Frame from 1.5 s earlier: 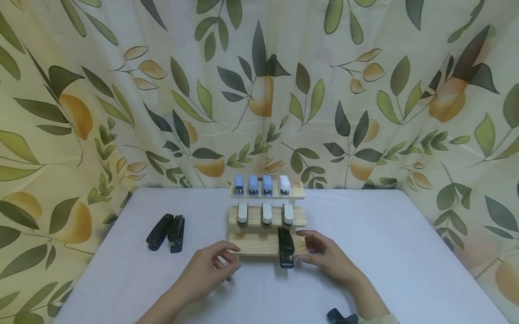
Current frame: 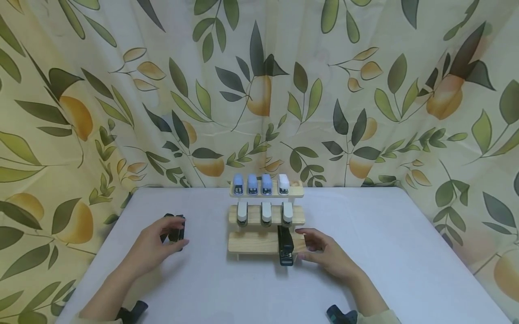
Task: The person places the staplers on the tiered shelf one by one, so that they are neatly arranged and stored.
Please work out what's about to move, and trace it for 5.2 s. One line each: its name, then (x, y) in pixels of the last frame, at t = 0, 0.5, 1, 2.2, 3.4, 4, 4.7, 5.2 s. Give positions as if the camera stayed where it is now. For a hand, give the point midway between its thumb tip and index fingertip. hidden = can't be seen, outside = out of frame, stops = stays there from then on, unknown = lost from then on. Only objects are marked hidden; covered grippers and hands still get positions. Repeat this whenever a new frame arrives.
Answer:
left hand: (195, 232) (191, 228) (190, 224) (191, 226) (190, 227) (189, 225) (190, 222) (191, 221)

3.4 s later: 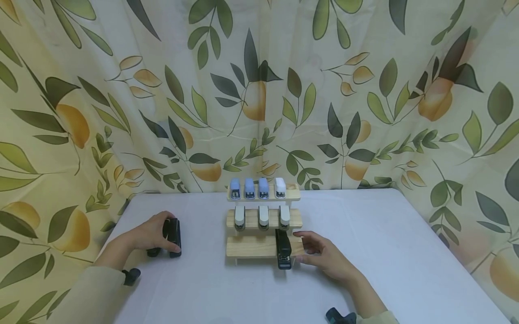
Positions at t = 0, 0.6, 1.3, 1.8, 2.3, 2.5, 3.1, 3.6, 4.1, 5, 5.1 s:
black stapler: (174, 237) (174, 234) (175, 231) (175, 231) (176, 231) (176, 232) (181, 233) (185, 235) (188, 237) (195, 243) (196, 244)
left hand: (188, 233) (187, 231) (187, 227) (188, 226) (188, 225) (189, 226) (194, 228) (198, 231) (201, 233) (209, 240) (210, 241)

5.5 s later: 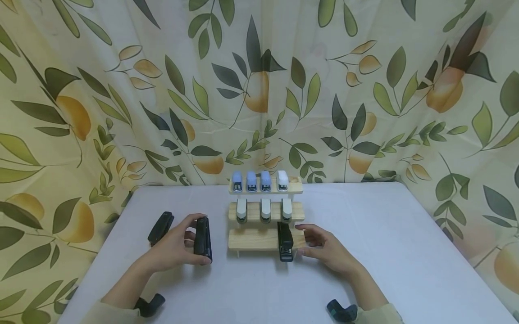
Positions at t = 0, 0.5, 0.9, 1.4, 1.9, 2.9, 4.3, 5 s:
black stapler: (203, 239) (210, 244) (215, 247) (223, 253) (236, 255) (255, 262) (266, 252) (267, 245)
left hand: (217, 236) (225, 241) (230, 244) (238, 249) (251, 249) (270, 254) (278, 245) (280, 239)

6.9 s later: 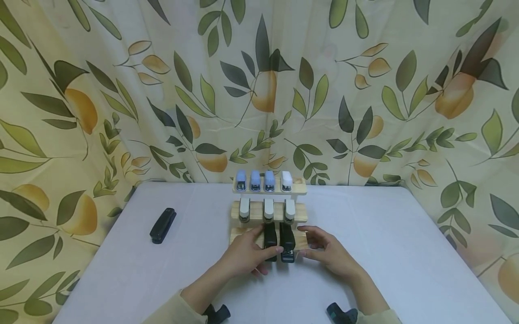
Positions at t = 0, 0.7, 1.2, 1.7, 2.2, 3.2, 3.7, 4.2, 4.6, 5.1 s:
left hand: (282, 234) (272, 242) (259, 244) (237, 237) (214, 229) (180, 220) (176, 221) (176, 220) (176, 220) (180, 219)

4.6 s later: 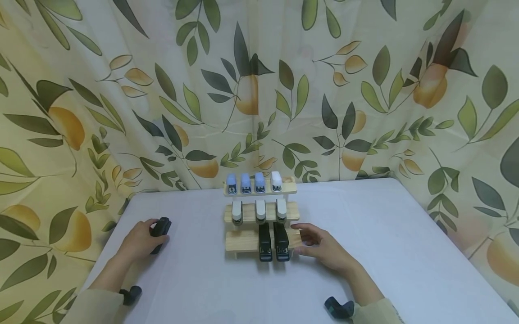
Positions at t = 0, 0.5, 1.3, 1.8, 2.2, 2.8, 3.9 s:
black stapler: (159, 234) (159, 234) (158, 234) (158, 235) (158, 235) (158, 233) (176, 238)
left hand: (171, 229) (175, 227) (168, 234) (170, 234) (169, 234) (170, 232) (189, 236)

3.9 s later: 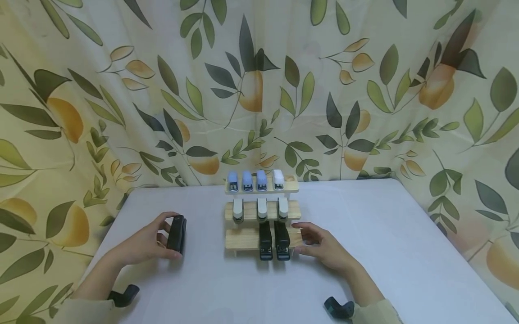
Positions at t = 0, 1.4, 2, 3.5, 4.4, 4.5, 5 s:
black stapler: (176, 235) (220, 249) (231, 250) (242, 249) (244, 241) stops
left hand: (189, 233) (234, 246) (245, 246) (254, 246) (257, 243) stops

